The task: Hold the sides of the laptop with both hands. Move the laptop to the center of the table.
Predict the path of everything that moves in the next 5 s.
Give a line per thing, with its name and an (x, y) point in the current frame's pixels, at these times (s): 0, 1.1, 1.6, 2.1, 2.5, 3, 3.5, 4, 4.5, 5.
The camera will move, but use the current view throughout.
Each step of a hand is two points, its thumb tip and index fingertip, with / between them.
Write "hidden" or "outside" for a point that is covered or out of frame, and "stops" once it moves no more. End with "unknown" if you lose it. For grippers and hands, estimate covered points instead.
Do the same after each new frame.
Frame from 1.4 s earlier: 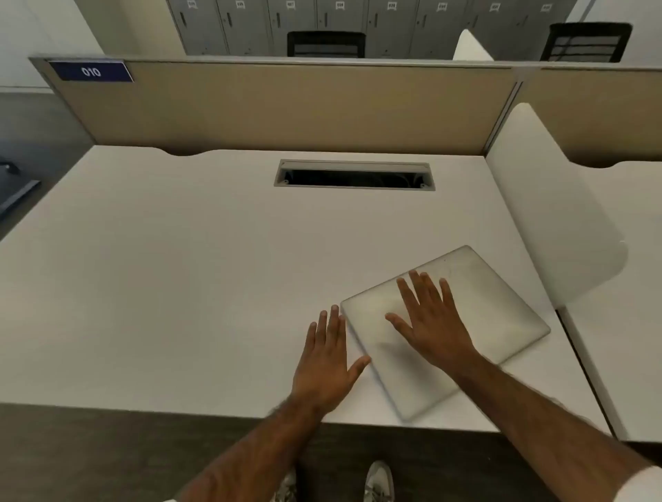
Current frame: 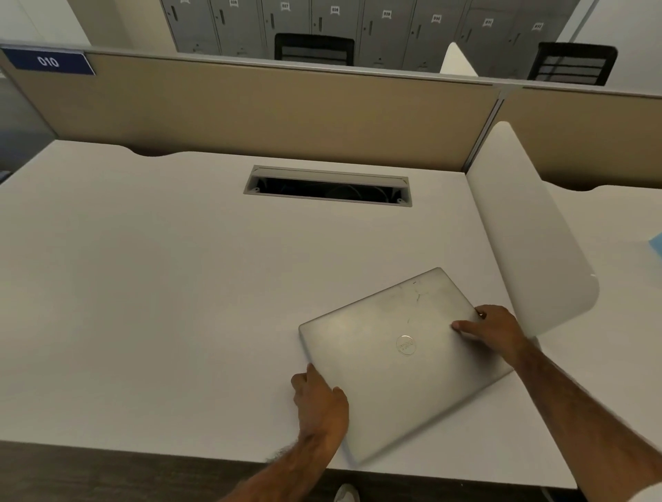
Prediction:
silver Dell laptop: (404, 346) (374, 323) (331, 294) (300, 276) (284, 268) (273, 263) stops
left hand: (329, 392)/(327, 373) (298, 358)/(294, 344) (259, 317)/(255, 311) (228, 290)/(229, 289) (207, 279)/(216, 280) (202, 265)/(210, 266) (194, 284)/(205, 286) (194, 281)/(209, 275) (195, 276)/(204, 266) (194, 267)/(201, 259)
right hand: (451, 326)/(470, 329) (420, 306)/(442, 307) (380, 281)/(403, 282) (353, 269)/(376, 269) (339, 264)/(363, 268) (329, 263)/(352, 271) (334, 268)/(347, 280) (338, 269)/(346, 276) (339, 271)/(347, 274) (335, 275)/(349, 286)

